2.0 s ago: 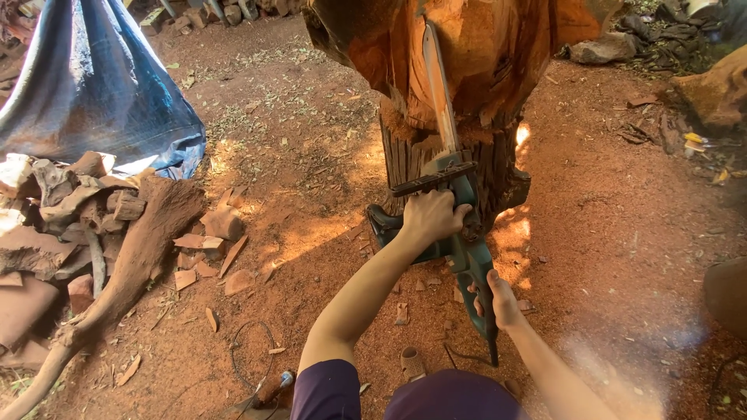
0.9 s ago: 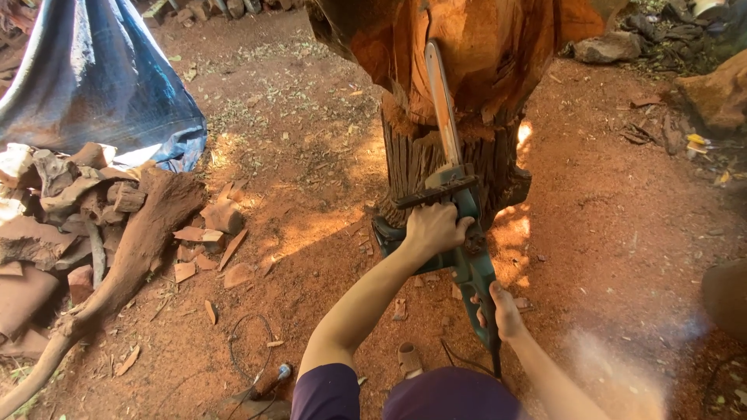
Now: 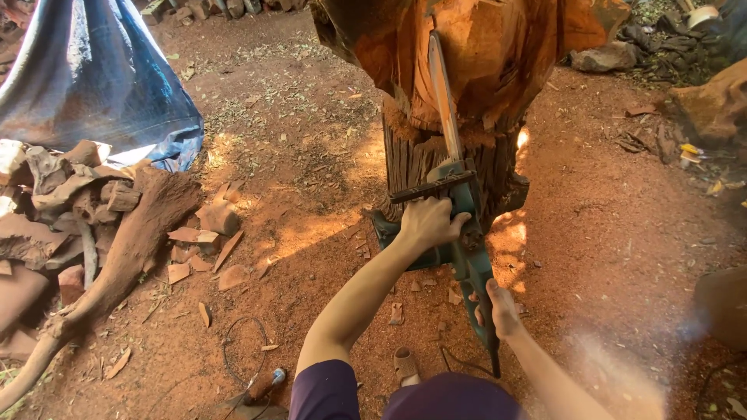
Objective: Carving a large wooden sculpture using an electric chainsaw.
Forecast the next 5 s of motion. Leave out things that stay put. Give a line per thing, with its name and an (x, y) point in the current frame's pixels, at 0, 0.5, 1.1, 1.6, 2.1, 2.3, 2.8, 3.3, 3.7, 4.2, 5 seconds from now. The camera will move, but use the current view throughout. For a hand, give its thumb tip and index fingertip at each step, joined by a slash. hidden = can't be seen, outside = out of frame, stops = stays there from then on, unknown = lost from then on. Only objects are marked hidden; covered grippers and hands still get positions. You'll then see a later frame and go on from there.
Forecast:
green electric chainsaw: (460, 203) (461, 188) (461, 191) (460, 201) (460, 207) (460, 209) (459, 210) (459, 212) (458, 213) (453, 202) (443, 281)
left hand: (466, 217)/(442, 219) (468, 206)/(443, 208) (466, 205)/(442, 210) (467, 221)/(444, 223) (468, 222)/(443, 229) (467, 223)/(444, 231) (466, 224)/(443, 231) (466, 225)/(442, 233) (464, 228)/(441, 235) (459, 216)/(436, 222) (445, 296)/(424, 287)
right hand: (495, 278)/(469, 298) (494, 266)/(468, 284) (492, 272)/(468, 289) (493, 278)/(468, 297) (491, 286)/(470, 304) (491, 288)/(470, 304) (489, 288)/(471, 304) (490, 289)/(469, 310) (488, 291)/(469, 310) (481, 282)/(463, 301) (459, 357)/(443, 364)

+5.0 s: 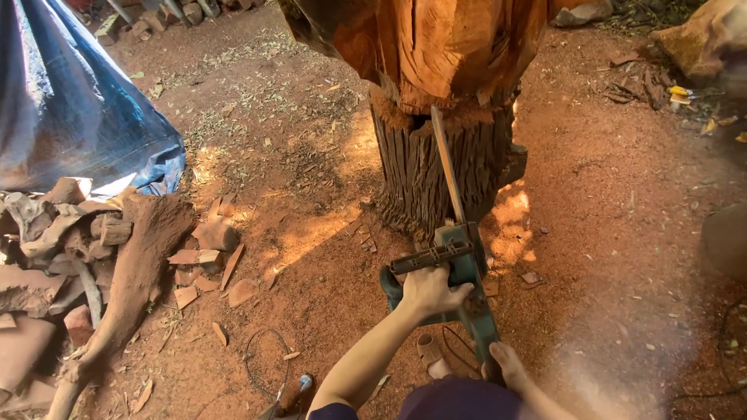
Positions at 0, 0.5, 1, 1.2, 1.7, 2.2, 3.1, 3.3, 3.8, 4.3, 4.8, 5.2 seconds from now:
green electric chainsaw: (462, 268) (470, 294) (429, 253) (398, 212) (377, 177) (371, 172) (370, 183) (371, 185) (372, 189) (408, 224) (469, 179) (469, 169)
left hand: (470, 286)/(445, 279) (488, 314)/(454, 286) (434, 269)/(409, 257) (395, 224)/(367, 229) (365, 185)/(341, 185) (358, 180)/(338, 179) (356, 191)/(338, 188) (356, 192)/(339, 189) (357, 196)/(341, 195) (398, 234)/(382, 235) (476, 195)/(447, 204) (479, 184)/(453, 197)
right hand: (490, 341)/(473, 351) (493, 383)/(475, 368) (438, 333)/(427, 329) (396, 296)/(393, 306) (366, 262)/(366, 275) (355, 255)/(358, 267) (352, 264)/(356, 275) (352, 265)/(354, 273) (355, 267)/(359, 283) (420, 299)/(415, 300) (497, 266)/(473, 268) (504, 255)/(485, 274)

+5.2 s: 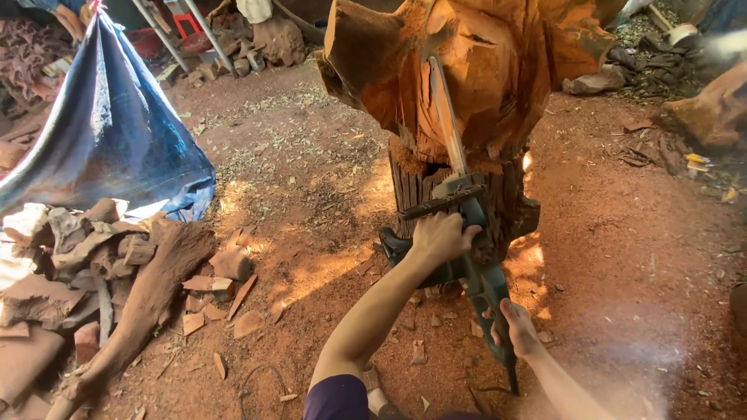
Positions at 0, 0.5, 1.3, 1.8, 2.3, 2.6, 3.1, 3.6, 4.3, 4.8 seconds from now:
green electric chainsaw: (472, 215) (473, 203) (469, 210) (469, 213) (470, 215) (470, 219) (468, 254) (496, 233) (520, 217) (525, 225)
left hand: (479, 228)/(455, 239) (479, 215)/(455, 225) (475, 224)/(452, 234) (477, 225)/(454, 238) (478, 228)/(455, 240) (478, 231)/(455, 242) (475, 267)/(458, 272) (507, 254)/(486, 250) (531, 234)/(509, 247) (538, 242)/(516, 253)
right hand: (504, 301)/(486, 320) (510, 283)/(486, 305) (505, 292)/(483, 311) (502, 297)/(484, 314) (504, 298)/(488, 315) (505, 302)/(490, 319) (507, 331)/(490, 339) (547, 343)/(541, 373) (586, 298)/(563, 321) (589, 305)/(571, 330)

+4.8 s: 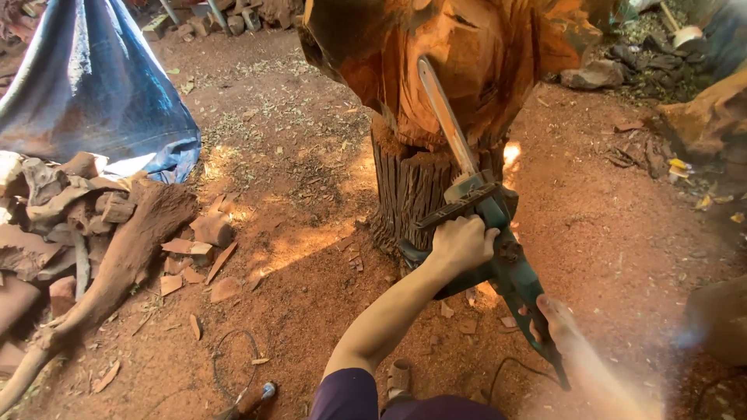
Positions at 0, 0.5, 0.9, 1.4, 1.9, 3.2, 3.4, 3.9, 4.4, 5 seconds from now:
green electric chainsaw: (489, 213) (486, 210) (479, 217) (481, 221) (481, 222) (481, 224) (481, 224) (482, 219) (480, 199) (486, 219)
left hand: (495, 232)/(475, 240) (495, 228)/(476, 238) (488, 236)/(464, 239) (492, 241)/(467, 243) (491, 241)/(467, 244) (495, 243)/(471, 246) (492, 240)/(472, 249) (493, 235)/(473, 244) (491, 217)/(468, 223) (495, 234)/(474, 239)
right hand: (539, 294)/(521, 316) (535, 292)/(516, 310) (526, 289)/(511, 309) (527, 298)/(506, 320) (526, 300)/(500, 318) (524, 298)/(505, 317) (525, 298)/(504, 319) (529, 295)/(511, 316) (533, 276)/(509, 302) (534, 297)/(513, 311)

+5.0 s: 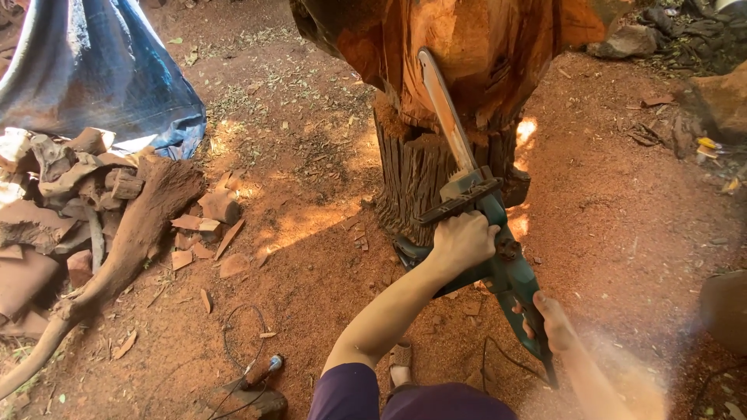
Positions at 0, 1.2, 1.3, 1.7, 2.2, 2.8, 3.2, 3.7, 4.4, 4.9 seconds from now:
green electric chainsaw: (489, 210) (495, 213) (494, 210) (488, 205) (476, 270) (445, 290) (421, 287) (421, 293) (384, 300) (397, 297)
left hand: (497, 229)/(474, 233) (509, 236)/(488, 244) (508, 233)/(489, 240) (501, 226)/(481, 233) (493, 288)/(470, 293) (452, 316)/(432, 291) (421, 314)/(397, 293) (416, 320)/(411, 252) (400, 324)/(388, 291) (388, 323)/(377, 292)
right hand: (536, 292)/(513, 305) (544, 292)/(522, 312) (543, 288)/(522, 306) (542, 283)/(523, 311) (482, 350)/(478, 346) (418, 370)/(419, 354) (385, 368)/(396, 351) (379, 373)/(404, 356) (244, 362)/(261, 375) (366, 366)/(374, 367)

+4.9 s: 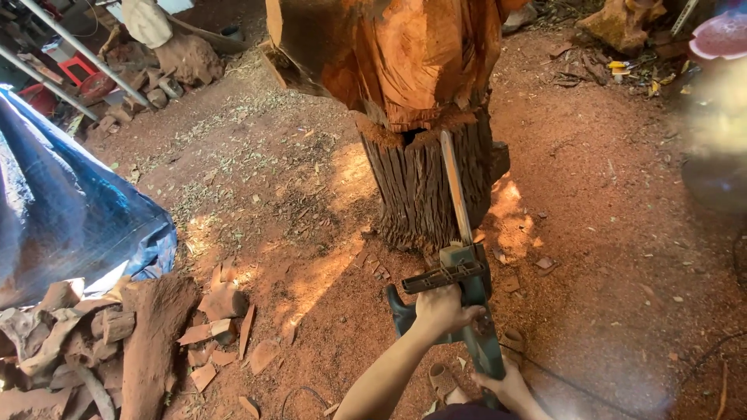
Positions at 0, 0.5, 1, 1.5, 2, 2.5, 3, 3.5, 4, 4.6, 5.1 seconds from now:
green electric chainsaw: (470, 288) (465, 286) (452, 249) (445, 241) (442, 241) (440, 240) (439, 240) (440, 242) (438, 244) (442, 248) (439, 239)
left hand: (484, 311)/(454, 290) (415, 307)/(398, 305) (406, 243)/(400, 254) (406, 241)/(402, 249) (400, 245)/(395, 250) (396, 244)/(392, 249) (393, 240)/(389, 248) (386, 242)/(384, 247) (383, 241)/(377, 250) (394, 251)/(389, 257) (398, 247)/(396, 249)
right hand: (471, 373)/(479, 370) (491, 379)/(484, 359) (476, 333)/(470, 326) (473, 322)/(467, 313) (467, 323)/(460, 321) (465, 322)/(461, 317) (465, 322)/(462, 317) (460, 322)/(458, 316) (458, 324)/(456, 317) (465, 330)/(460, 318) (465, 321)/(461, 318)

